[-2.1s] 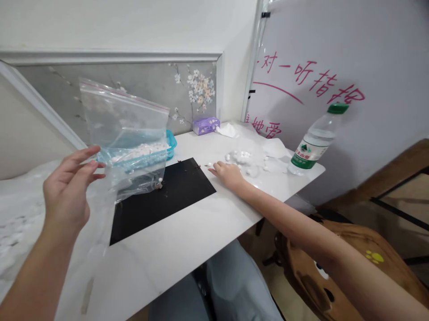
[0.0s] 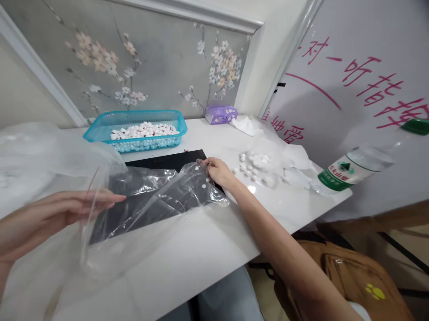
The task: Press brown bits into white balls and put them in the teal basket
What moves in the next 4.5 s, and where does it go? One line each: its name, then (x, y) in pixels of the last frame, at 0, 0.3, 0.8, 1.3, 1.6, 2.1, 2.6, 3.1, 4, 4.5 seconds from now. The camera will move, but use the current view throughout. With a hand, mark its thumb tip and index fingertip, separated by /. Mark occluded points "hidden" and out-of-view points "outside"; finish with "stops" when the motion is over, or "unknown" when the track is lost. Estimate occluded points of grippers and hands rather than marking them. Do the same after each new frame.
clear plastic zip bag: (151, 203) (150, 206) (149, 200) (147, 214) (148, 215) (146, 216) (144, 210) (146, 205) (145, 208) (147, 196)
right hand: (209, 170)/(201, 167) (204, 159)/(203, 166) (206, 159)/(205, 160) (203, 158)/(200, 161) (203, 160)/(200, 161) (200, 164)/(196, 165) (199, 165)/(196, 168) (199, 166)/(197, 170) (200, 164)/(199, 165) (203, 162)/(200, 164)

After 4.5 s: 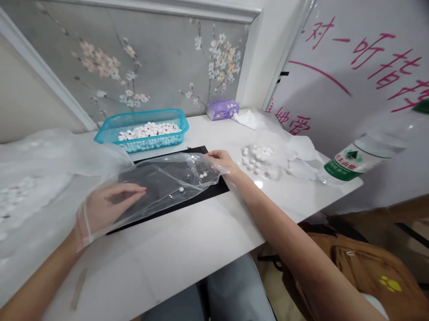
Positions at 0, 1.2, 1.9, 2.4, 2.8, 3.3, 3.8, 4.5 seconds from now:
clear plastic zip bag: (153, 192) (180, 184) (176, 183) (168, 186) (165, 192) (163, 193) (164, 196) (164, 186)
left hand: (143, 193)/(143, 192) (117, 204)/(115, 200) (121, 199)/(132, 191) (149, 194)/(156, 190) (195, 168)/(201, 163) (200, 163)/(199, 165) (196, 165)/(197, 167) unknown
right hand: (205, 158)/(202, 160) (214, 150)/(212, 151) (207, 152)/(205, 154) (213, 150)/(209, 151) (210, 152)/(206, 154) stops

